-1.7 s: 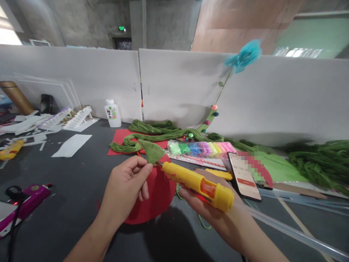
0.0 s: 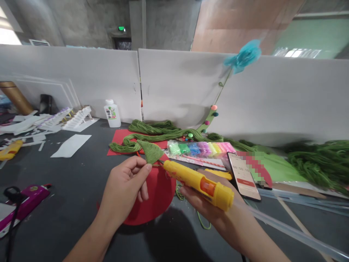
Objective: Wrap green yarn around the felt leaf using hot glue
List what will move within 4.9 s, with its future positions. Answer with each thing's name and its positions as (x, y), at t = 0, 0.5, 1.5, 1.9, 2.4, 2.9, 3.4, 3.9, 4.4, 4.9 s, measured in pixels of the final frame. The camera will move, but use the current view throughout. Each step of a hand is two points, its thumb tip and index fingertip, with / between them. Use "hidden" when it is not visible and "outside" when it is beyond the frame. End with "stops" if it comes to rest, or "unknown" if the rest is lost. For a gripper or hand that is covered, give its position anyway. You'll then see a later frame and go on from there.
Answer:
yellow hot glue gun: (198, 183) (207, 173) (175, 228) stops
red felt crescent with yarn-wrapped green tip: (157, 189) (148, 183) (155, 184) (163, 194) (167, 193) (171, 193) (173, 216) (171, 211) (169, 202) (170, 204)
loose strand of green yarn: (181, 193) (181, 193) (181, 193) (193, 197) (195, 199) (197, 201) (202, 205) (203, 204) (200, 202) (200, 203)
left hand: (154, 163)/(150, 173) (144, 159)/(144, 165) (151, 162)/(150, 169) (158, 170)/(156, 176) (161, 172)/(160, 178) (162, 174)/(161, 178) (167, 179)/(167, 186) (166, 180)/(167, 187) (165, 182)/(163, 183) (164, 179)/(163, 187)
right hand: (183, 183)/(186, 196) (188, 177)/(188, 178) (167, 170)/(167, 151) (179, 173)/(184, 180) (181, 171)/(181, 176) (182, 168)/(182, 175) (184, 171)/(186, 177) (184, 176)/(187, 180) stops

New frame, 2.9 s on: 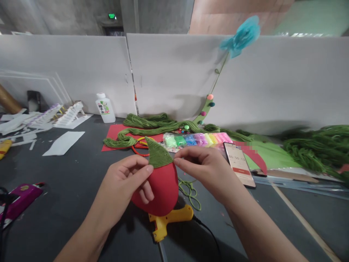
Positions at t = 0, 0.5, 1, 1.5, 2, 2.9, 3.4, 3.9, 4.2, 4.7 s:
red felt crescent with yarn-wrapped green tip: (162, 185) (163, 208) (162, 203) (161, 194) (161, 195) (157, 200) (159, 205) (174, 170) (167, 164) (172, 168)
left hand: (153, 166)/(152, 170) (158, 171)/(159, 178) (157, 172)/(159, 179) (157, 174)/(154, 175) (156, 171)/(154, 179) (154, 171)/(153, 180) (155, 173)/(156, 179) (162, 160)/(156, 177) (164, 160)/(151, 181) (159, 176)/(157, 185)
right hand: (175, 159)/(174, 166) (175, 162)/(178, 167) (175, 166)/(178, 171) (175, 166)/(176, 171) (176, 165)/(178, 171) (173, 167)/(174, 174) (174, 169)/(175, 175) (187, 163)/(186, 172) (173, 182)/(171, 193) (170, 180)/(172, 188)

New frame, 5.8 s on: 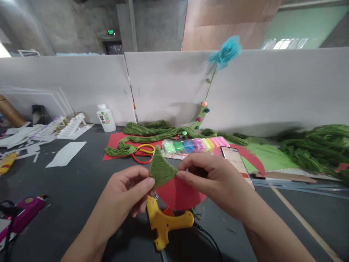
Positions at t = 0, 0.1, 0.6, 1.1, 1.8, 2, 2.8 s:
red felt crescent with yarn-wrapped green tip: (177, 189) (179, 183) (175, 185) (176, 185) (163, 165) (156, 155) (151, 151)
loose strand of green yarn: hidden (196, 211) (197, 211) (198, 212) (183, 194) (171, 192) (164, 185)
left hand: (155, 178)/(154, 184) (158, 177)/(156, 177) (157, 173)/(153, 178) (154, 171)/(150, 171) (146, 163)/(144, 167) (140, 158)/(137, 159) (133, 155)/(132, 155)
right hand: (179, 172)/(182, 180) (180, 166)/(183, 175) (177, 167)/(178, 176) (177, 168)/(179, 178) (175, 170)/(172, 170) (173, 181)/(166, 186) (177, 233)/(164, 221)

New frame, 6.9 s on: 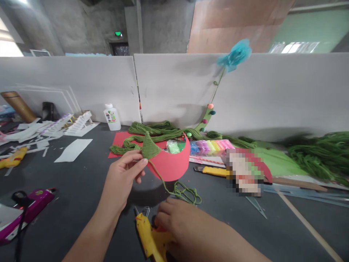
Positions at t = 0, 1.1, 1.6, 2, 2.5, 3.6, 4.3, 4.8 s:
red felt crescent with yarn-wrapped green tip: (169, 162) (172, 177) (181, 192) (185, 193) (192, 196) (192, 191) (189, 198) (184, 204)
loose strand of green yarn: (184, 193) hidden (203, 214) (205, 214) hidden (214, 212) hidden hidden
left hand: (149, 158)/(146, 159) (165, 174)/(165, 182) (166, 176)/(164, 181) (168, 177)/(168, 177) (167, 177)/(165, 178) (160, 165)/(157, 177) (169, 177)/(174, 170) (170, 184)/(179, 174)

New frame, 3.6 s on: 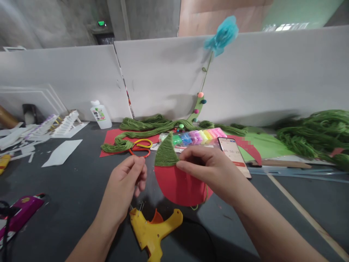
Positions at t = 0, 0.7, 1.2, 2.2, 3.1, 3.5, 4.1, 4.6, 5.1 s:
red felt crescent with yarn-wrapped green tip: (179, 182) (176, 189) (171, 195) (200, 166) (222, 180) (174, 194) (177, 203) (177, 203) (157, 168)
loose strand of green yarn: (201, 200) hidden hidden (181, 187) stops
left hand: (146, 159)/(144, 172) (156, 170)/(161, 163) (157, 177)/(166, 166) (151, 162)/(147, 177) (159, 168)/(160, 171) (163, 177)/(158, 162) (164, 185)/(158, 171) (161, 188)/(159, 179) (149, 166)/(144, 159)
right hand: (179, 162)/(181, 169) (173, 170)/(177, 177) (171, 175)/(172, 184) (201, 157)/(203, 159) (198, 147)/(206, 159) (176, 175)/(176, 179) (174, 178)/(173, 185) (174, 178)/(173, 186) (171, 183)/(162, 185)

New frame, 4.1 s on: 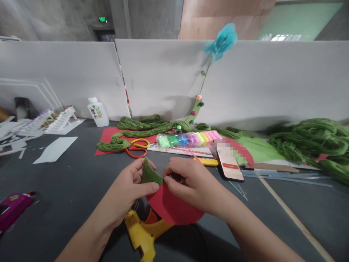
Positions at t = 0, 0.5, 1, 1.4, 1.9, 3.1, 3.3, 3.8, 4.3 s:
yellow hot glue gun: (143, 233) (143, 233) (143, 233) (136, 235) (155, 212) (165, 168) (165, 168) (165, 168) hidden
red felt crescent with yarn-wrapped green tip: (172, 202) (172, 203) (154, 168) (149, 157) (145, 156) (146, 156) stops
left hand: (160, 185)/(154, 170) (157, 188)/(155, 178) (145, 165)/(141, 158) (137, 158)/(134, 149) (131, 157)/(126, 146) (137, 158)/(132, 146) stops
right hand: (170, 178)/(169, 185) (170, 178)/(169, 186) (167, 183)/(158, 184) (150, 231)/(145, 222) (164, 224)/(154, 209) (157, 173)/(162, 182) stops

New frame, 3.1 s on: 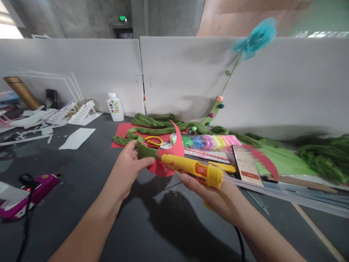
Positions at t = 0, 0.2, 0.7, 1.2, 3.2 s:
yellow hot glue gun: (192, 169) (192, 169) (192, 169) hidden (205, 191)
left hand: (158, 156)/(152, 143) (157, 157)/(152, 145) (158, 156)/(152, 143) (158, 156)/(152, 144) (150, 153)/(143, 143)

